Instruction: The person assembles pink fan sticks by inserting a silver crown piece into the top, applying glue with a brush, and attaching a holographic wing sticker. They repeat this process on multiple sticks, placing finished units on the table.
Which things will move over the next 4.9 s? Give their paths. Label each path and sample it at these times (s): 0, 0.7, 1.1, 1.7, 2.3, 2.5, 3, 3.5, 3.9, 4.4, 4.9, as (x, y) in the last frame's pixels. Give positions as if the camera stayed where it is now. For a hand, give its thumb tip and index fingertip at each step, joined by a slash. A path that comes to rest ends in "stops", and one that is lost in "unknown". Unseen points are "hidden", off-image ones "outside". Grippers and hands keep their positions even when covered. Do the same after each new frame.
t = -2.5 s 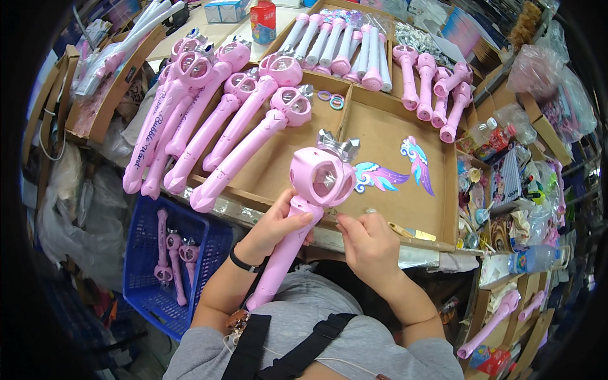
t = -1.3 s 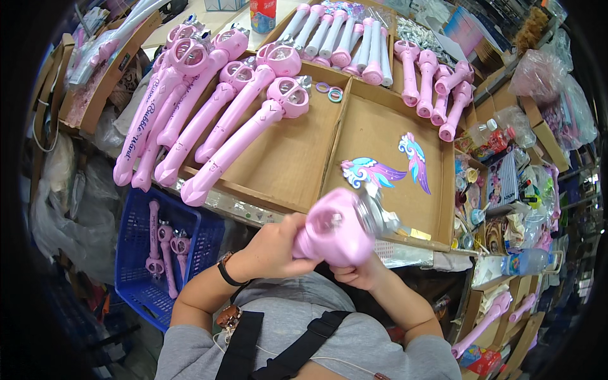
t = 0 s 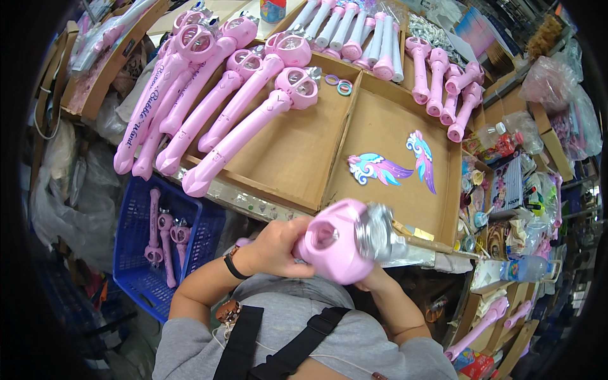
pink wand with silver crown: (318, 247) (315, 235) (302, 218) (306, 215) (300, 222) (289, 216) (287, 211) (298, 214) (294, 215) (293, 209) (296, 210)
small white-handled screwdriver: hidden (342, 267) (346, 235) (334, 226) (329, 244) (334, 240) (323, 223) (323, 224) (323, 224) (324, 224) (322, 231)
left hand: (318, 267)/(322, 223) (313, 261)/(316, 206) (310, 231)/(309, 188) (308, 238)/(284, 178) (306, 246)/(292, 184) (295, 230)/(291, 179) (295, 224)/(284, 177) (304, 236)/(275, 170) (305, 241)/(285, 178) (299, 228)/(286, 184) (298, 224)/(290, 185)
right hand: (335, 259)/(329, 239) (339, 254)/(339, 275) (346, 244)/(350, 235) (336, 232)/(338, 225) (333, 242)/(332, 245) (327, 244)/(334, 238) (324, 230)/(331, 224) (340, 216)/(328, 232) (338, 231)/(331, 236) (327, 231)/(331, 227) (329, 231)/(326, 232)

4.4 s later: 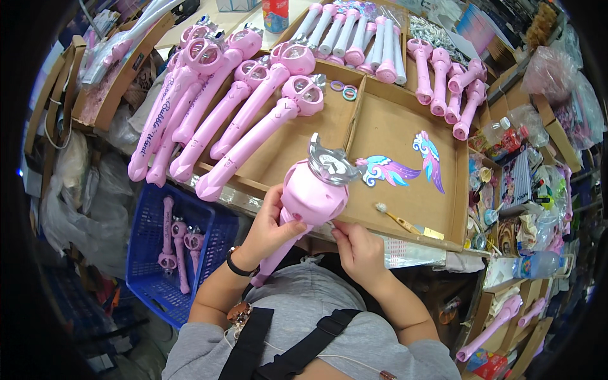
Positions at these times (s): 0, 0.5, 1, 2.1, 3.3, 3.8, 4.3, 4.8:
pink wand with silver crown: (302, 211) (305, 212) (298, 211) (308, 212) (296, 168) (297, 173) (292, 178) (295, 178)
small white-handled screwdriver: (333, 225) (331, 232) (320, 224) (321, 232) (333, 254) (333, 259) (333, 262) (332, 263)
left hand: (308, 229)/(295, 187) (308, 225)/(299, 188) (299, 195)/(303, 186) (301, 208)/(301, 187) (310, 196)/(306, 166) (313, 203)/(305, 170) (271, 194)/(305, 159) (313, 211)/(320, 188)
right hand: (336, 232)/(340, 228) (337, 231)/(335, 233) (326, 231)/(330, 223) (321, 239)/(330, 239) (304, 257)/(326, 249) (306, 260)/(328, 252) (302, 266)/(324, 259) (302, 267)/(325, 260)

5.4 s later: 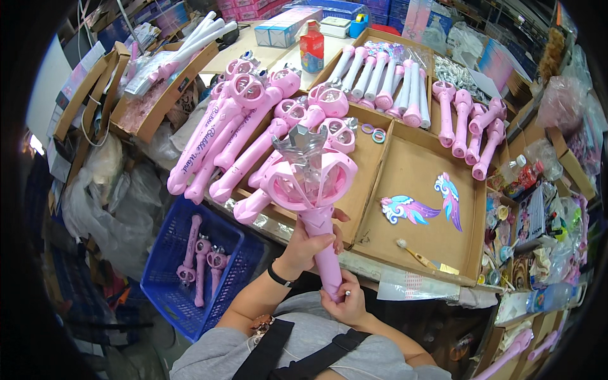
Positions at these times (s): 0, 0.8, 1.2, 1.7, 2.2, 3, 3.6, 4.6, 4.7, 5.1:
pink wand with silver crown: (316, 213) (304, 214) (309, 216) (310, 226) (316, 255) (318, 283) (279, 194) (342, 197) (340, 207) (349, 204)
small white-handled screwdriver: (347, 293) (344, 227) (345, 227) hidden hidden hidden (350, 267) (354, 285) (355, 288) (362, 286)
left hand: (332, 239)/(337, 214) (278, 214)/(321, 205) (283, 225)/(323, 204) (319, 244)/(320, 224) (343, 268)/(328, 218) (316, 290)/(326, 262) (229, 192)/(306, 169) (342, 222)/(356, 215) (317, 207)/(356, 201) (359, 236)/(368, 212)
right hand: (319, 294)/(341, 287) (350, 238)/(356, 227) (352, 238)/(358, 228) (346, 245)/(350, 237) (345, 260)/(366, 256) (339, 292)/(336, 303) (315, 294)/(340, 275) (321, 291)/(346, 282) (320, 296)/(346, 288) (323, 294)/(350, 286)

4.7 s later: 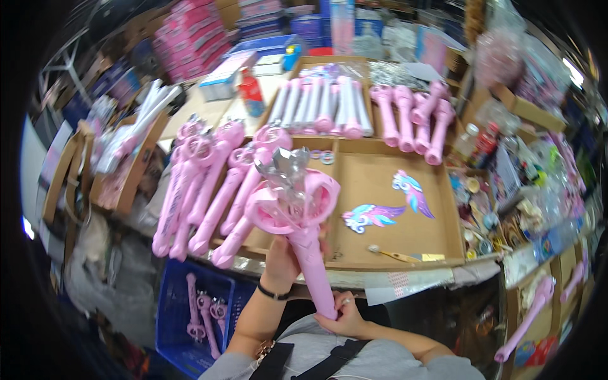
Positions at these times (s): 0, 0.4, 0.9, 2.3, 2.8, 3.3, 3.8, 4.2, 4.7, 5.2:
pink wand with silver crown: (302, 233) (309, 228) (308, 233) (282, 233) (282, 233) (294, 246) (293, 242) (293, 241) (296, 242) (273, 227)
small white-handled screwdriver: (345, 302) (351, 298) (349, 299) (318, 244) (323, 245) (323, 252) (323, 257) (325, 264) (327, 273) (330, 281)
left hand: (272, 237)/(312, 223) (318, 253)/(325, 230) (319, 260)/(319, 231) (240, 221)/(284, 200) (257, 240)/(280, 212) (299, 279)/(272, 220) (301, 274)/(272, 219) (298, 270)/(275, 222) (300, 274)/(277, 222) (241, 231)/(274, 205)
right hand: (314, 317)/(336, 304) (317, 315)/(339, 301) (315, 318)/(337, 302) (320, 250)/(328, 245) (324, 251)/(333, 249) (321, 258)/(318, 271) (323, 263)/(323, 258) (322, 263)/(326, 255) (321, 263)/(321, 271) (305, 295)/(325, 284)

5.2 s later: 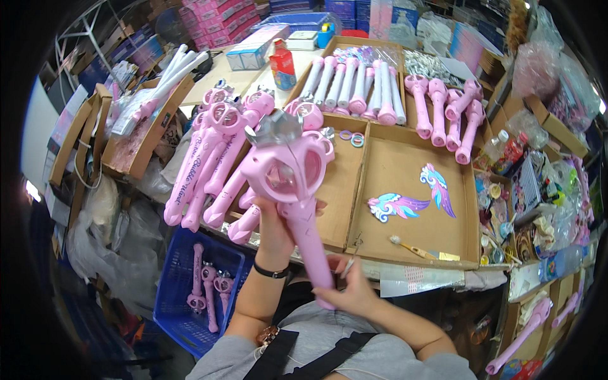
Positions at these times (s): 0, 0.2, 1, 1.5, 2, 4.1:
pink wand with silver crown: (298, 205) (340, 195) (335, 207) (332, 202) (318, 211) (341, 239)
small white-handled screwdriver: (348, 268) (360, 273) (354, 283) (355, 280) (350, 285) hidden
left hand: (267, 207)/(302, 182) (334, 224)/(338, 187) (321, 217)/(337, 192) (343, 230)/(333, 195) (285, 208)/(329, 187) (364, 263)/(334, 207)
right hand: (321, 279)/(342, 270) (317, 280)/(342, 273) (318, 288)/(343, 278) (322, 283)/(346, 275) (318, 293)/(342, 282) (354, 268)/(356, 267)

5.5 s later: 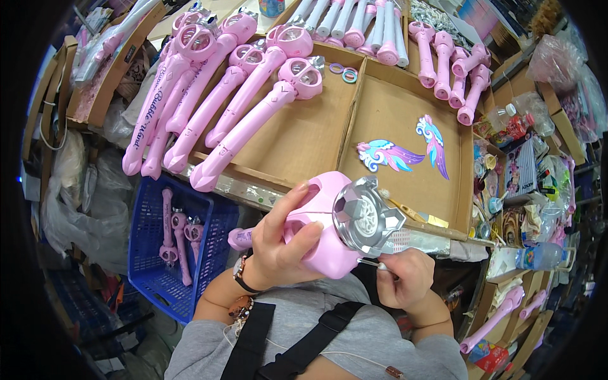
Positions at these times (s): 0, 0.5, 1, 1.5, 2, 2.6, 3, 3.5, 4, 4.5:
pink wand with silver crown: (318, 228) (327, 229) (323, 223) (321, 229) (318, 237) (258, 184) (261, 173) (283, 190) (266, 178) (323, 149)
small white-handled screwdriver: (380, 266) (376, 262) (375, 249) (365, 257) (338, 272) (308, 197) (311, 195) (312, 204) (313, 211) (338, 230)
left hand: (342, 250)/(328, 225) (349, 265)/(321, 209) (344, 252)/(333, 218) (340, 257)/(339, 220) (330, 270)/(324, 217) (190, 179)/(234, 132) (249, 202)/(223, 143) (310, 227)/(251, 157) (270, 218)/(237, 140) (333, 192)/(316, 138)
right hand: (375, 267)/(377, 258) (372, 265)/(376, 254) (370, 249)/(371, 240) (355, 265)/(362, 258) (345, 265)/(361, 291) (311, 208)/(318, 194) (304, 199)/(308, 188) (312, 211)/(308, 231) (313, 228)/(321, 227) (304, 230)/(326, 221)

